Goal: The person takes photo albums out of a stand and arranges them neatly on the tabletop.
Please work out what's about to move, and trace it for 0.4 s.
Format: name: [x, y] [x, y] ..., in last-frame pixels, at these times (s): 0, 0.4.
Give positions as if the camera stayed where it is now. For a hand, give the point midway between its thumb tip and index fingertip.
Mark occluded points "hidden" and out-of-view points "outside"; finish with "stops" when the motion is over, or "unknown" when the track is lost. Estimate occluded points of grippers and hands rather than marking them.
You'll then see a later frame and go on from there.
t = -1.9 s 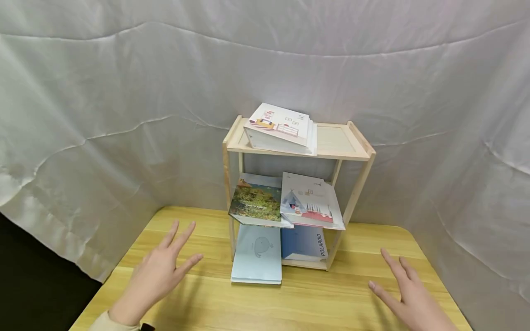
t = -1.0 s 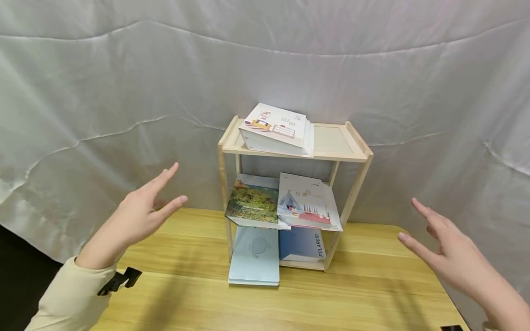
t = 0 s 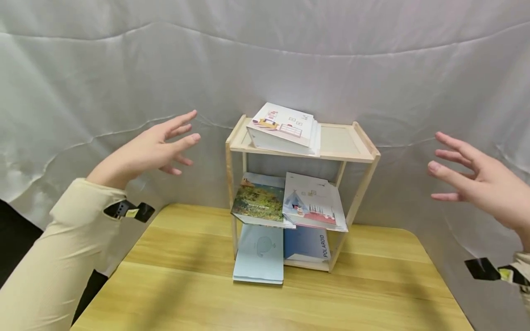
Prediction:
left hand: [200, 124] [209, 102]
right hand: [432, 151] [428, 126]

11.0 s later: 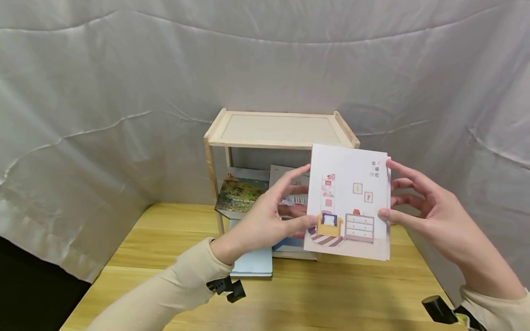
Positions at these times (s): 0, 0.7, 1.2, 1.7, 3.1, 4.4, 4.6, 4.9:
white photo album with yellow armchair and dresser cover: [349, 201] [353, 224] [355, 234] [356, 241] [375, 260] [367, 261] stops
left hand: [317, 194] [322, 212] [326, 223] [327, 230] [351, 250] [346, 258] stops
right hand: [385, 189] [388, 210] [388, 220] [387, 227] [402, 250] [387, 251] stops

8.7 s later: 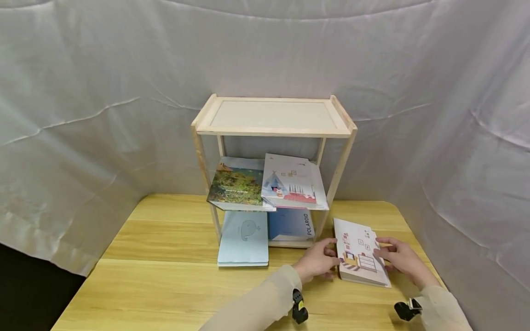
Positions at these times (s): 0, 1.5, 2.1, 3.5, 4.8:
left hand: [341, 250] [331, 249] [326, 248] [312, 240] [291, 222]
right hand: [376, 244] [366, 238] [359, 234] [343, 226] [332, 218]

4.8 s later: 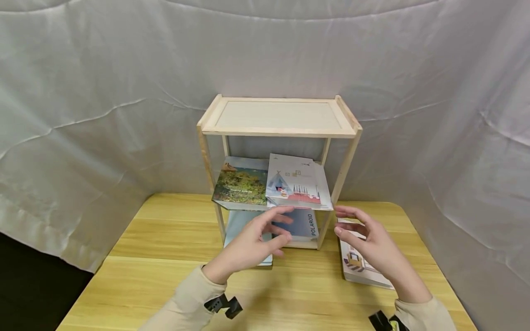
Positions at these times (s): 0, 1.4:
left hand: [295, 222] [279, 176]
right hand: [336, 219] [329, 202]

